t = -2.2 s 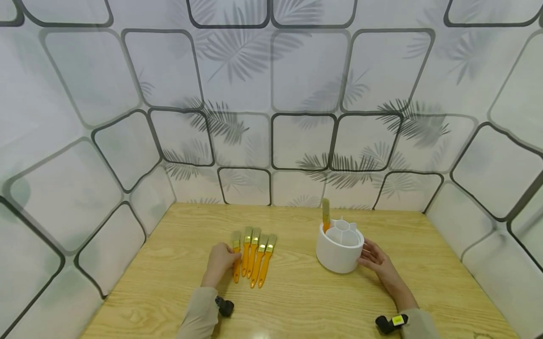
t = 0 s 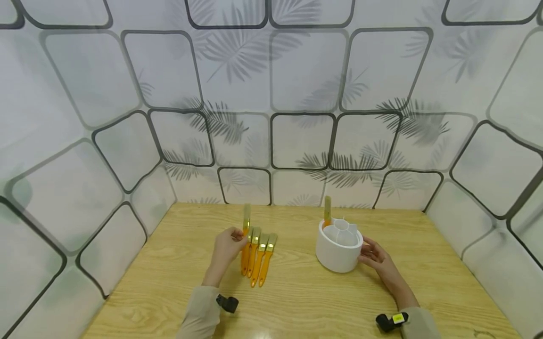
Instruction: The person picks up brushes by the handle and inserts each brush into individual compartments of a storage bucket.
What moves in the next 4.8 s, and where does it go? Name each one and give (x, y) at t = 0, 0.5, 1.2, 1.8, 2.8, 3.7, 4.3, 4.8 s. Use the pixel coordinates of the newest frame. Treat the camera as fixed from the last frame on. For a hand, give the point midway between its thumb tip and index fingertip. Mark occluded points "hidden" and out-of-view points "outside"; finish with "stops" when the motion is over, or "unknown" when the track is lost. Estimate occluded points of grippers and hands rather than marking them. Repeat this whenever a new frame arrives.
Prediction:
orange-handled paintbrush: (246, 234) (251, 230) (261, 226) (268, 222) (275, 222) (284, 223) (287, 223) (291, 224)
left hand: (245, 237) (251, 234) (261, 231) (268, 227) (275, 225) (284, 225) (287, 225) (291, 225)

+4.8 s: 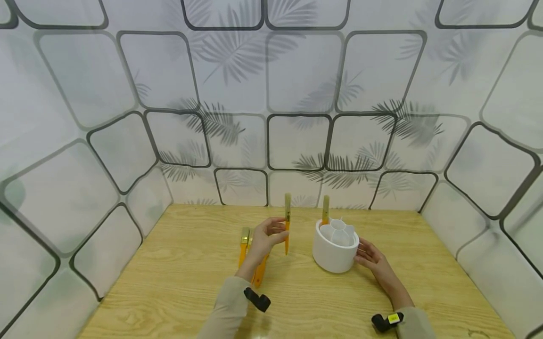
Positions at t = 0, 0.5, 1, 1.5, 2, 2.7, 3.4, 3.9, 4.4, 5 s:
orange-handled paintbrush: (288, 224) (290, 223) (293, 221) (297, 220) (300, 219) (306, 217) (310, 213) (313, 211) (317, 207) (320, 204)
left hand: (287, 226) (290, 224) (293, 223) (296, 223) (299, 221) (305, 219) (309, 216) (313, 215) (316, 212) (319, 207)

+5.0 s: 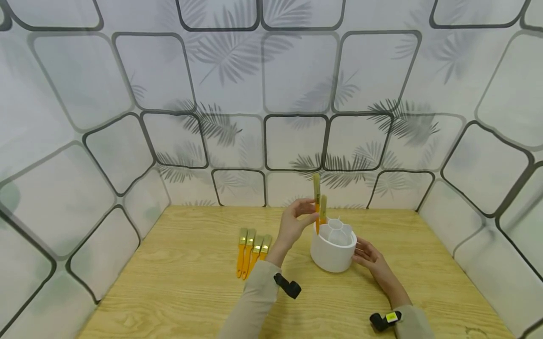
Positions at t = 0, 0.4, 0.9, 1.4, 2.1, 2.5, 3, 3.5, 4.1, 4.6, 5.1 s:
orange-handled paintbrush: (317, 203) (320, 203) (325, 207) (327, 210) (328, 214) (328, 224) stops
left hand: (316, 207) (319, 207) (323, 210) (325, 213) (326, 216) (325, 216) (314, 216) (306, 218) (292, 222) (276, 224) (267, 227)

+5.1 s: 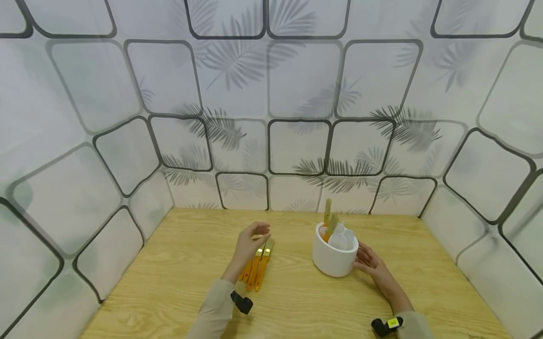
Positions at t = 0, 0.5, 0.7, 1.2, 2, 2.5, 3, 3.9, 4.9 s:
left hand: (270, 229) (265, 232) (263, 233) (257, 232) (250, 231) (250, 233) (249, 236) (247, 239) (244, 247)

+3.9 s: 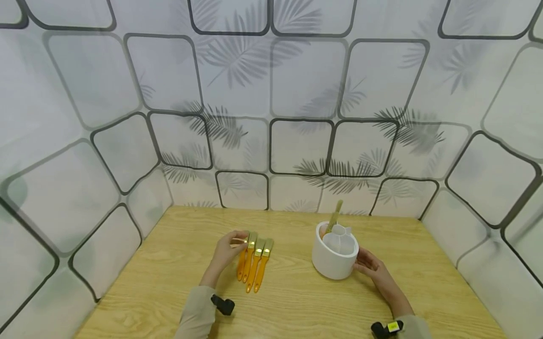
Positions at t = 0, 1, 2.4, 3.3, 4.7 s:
left hand: (247, 239) (244, 248) (243, 256) (242, 260) (241, 254)

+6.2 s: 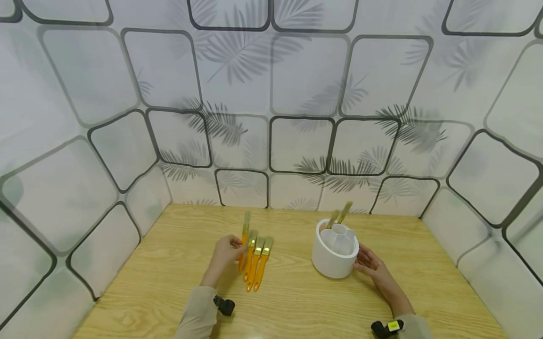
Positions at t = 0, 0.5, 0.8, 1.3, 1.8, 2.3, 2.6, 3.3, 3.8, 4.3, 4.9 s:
orange-handled paintbrush: (244, 240) (249, 240) (251, 239) (254, 237) (256, 235) (261, 234) (264, 233) (273, 231) (279, 229) (283, 229) (289, 227)
left hand: (244, 246) (248, 247) (250, 246) (254, 244) (256, 243) (260, 242) (263, 241) (273, 238) (278, 238) (282, 237) (289, 234)

